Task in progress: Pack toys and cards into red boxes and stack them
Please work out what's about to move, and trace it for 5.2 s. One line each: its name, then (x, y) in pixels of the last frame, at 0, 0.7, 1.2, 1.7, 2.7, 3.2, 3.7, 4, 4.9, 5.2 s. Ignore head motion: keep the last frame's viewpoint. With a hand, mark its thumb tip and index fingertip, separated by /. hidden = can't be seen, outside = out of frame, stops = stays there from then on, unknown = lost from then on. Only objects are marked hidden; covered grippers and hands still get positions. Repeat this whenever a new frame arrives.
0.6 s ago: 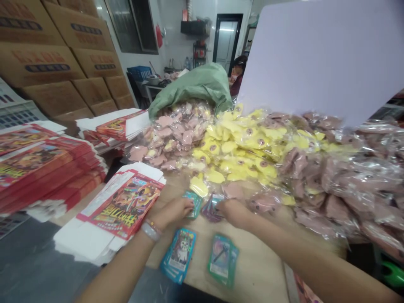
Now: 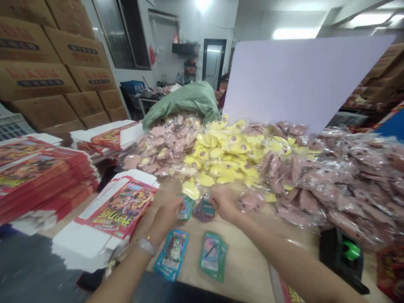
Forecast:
red printed toy box: (288, 288) (249, 254) (226, 233) (265, 269) outside outside outside outside (310, 268) (320, 275)
bunch of cards with bagged toy: hidden (272, 202) (275, 200) outside hidden hidden hidden hidden hidden hidden
right hand: (207, 197)/(211, 203) (273, 192)/(270, 196) (285, 197)/(278, 198) (350, 289)/outside outside outside outside outside (355, 291)/(350, 301) (327, 277)/outside

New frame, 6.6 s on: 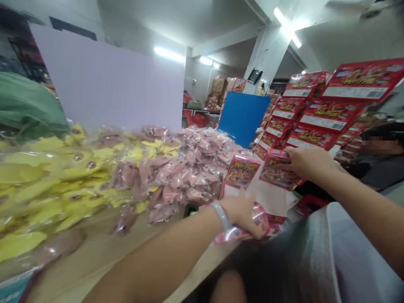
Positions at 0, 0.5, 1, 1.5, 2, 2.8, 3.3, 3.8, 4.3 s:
red printed toy box: (278, 168) (271, 161) (270, 162) hidden hidden (270, 183) (264, 185) (264, 188) (264, 188)
red printed toy box: (245, 226) (236, 227) (223, 228) (233, 172) (228, 180) (230, 190) (154, 259) outside outside
left hand: (261, 244)/(256, 197) (256, 244)/(253, 209) (240, 253)/(248, 213) (243, 189)/(248, 159) (245, 196)/(248, 163) (256, 195)/(253, 164) (165, 240)/(159, 199) outside outside
right hand: (275, 163)/(291, 157) (262, 158)/(275, 149) (263, 156)/(275, 147) unknown

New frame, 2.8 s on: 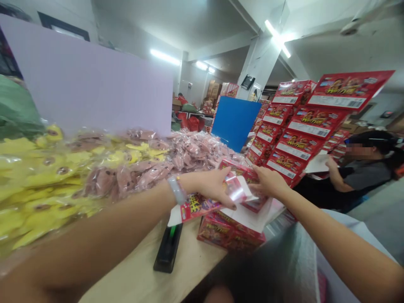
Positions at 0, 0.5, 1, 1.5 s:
red printed toy box: (256, 189) (250, 192) (247, 197) (247, 197)
red printed toy box: (210, 200) (105, 290) outside hidden
left hand: (234, 207)/(236, 171) (120, 266)/(128, 211) outside unknown
right hand: (247, 181)/(250, 167) (237, 174)/(244, 165) unknown

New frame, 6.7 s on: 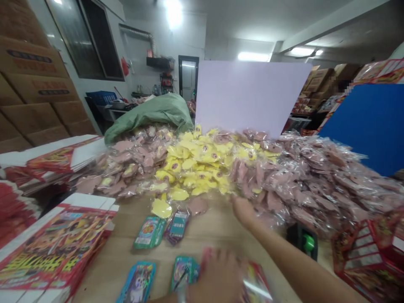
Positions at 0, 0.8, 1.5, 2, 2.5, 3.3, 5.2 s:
red printed toy box: (239, 279) (271, 298) outside outside outside (291, 276) outside
bunch of cards with bagged toy: (246, 217) (326, 292) hidden hidden hidden hidden hidden
left hand: (245, 295)/(244, 261) outside/(272, 255) unknown

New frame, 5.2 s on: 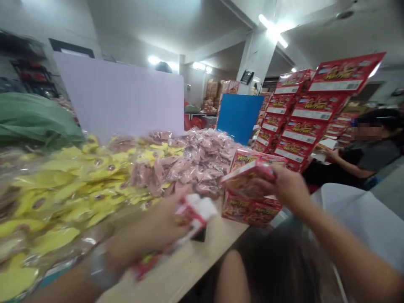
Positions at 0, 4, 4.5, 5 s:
red printed toy box: hidden hidden (154, 266) (145, 302)

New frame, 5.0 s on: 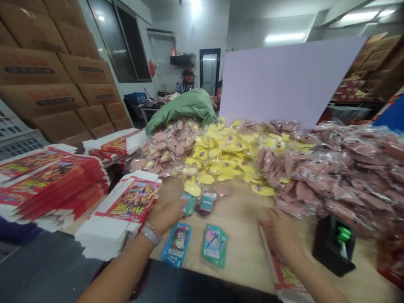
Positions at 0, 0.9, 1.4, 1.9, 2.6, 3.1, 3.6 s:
red printed toy box: (285, 268) (283, 244) (304, 251) (284, 238) (309, 237) (313, 288) outside
bunch of cards with bagged toy: hidden hidden (362, 237) (304, 169) (354, 233) hidden hidden
left hand: (188, 208)/(192, 202) (191, 205)/(190, 209) (310, 254)/(320, 241) (296, 253)/(303, 243) (328, 281)/(310, 208) unknown
right hand: (254, 217)/(255, 212) (220, 203)/(217, 201) (362, 226)/(347, 223) (308, 161)/(311, 161) (352, 237)/(345, 230) unknown

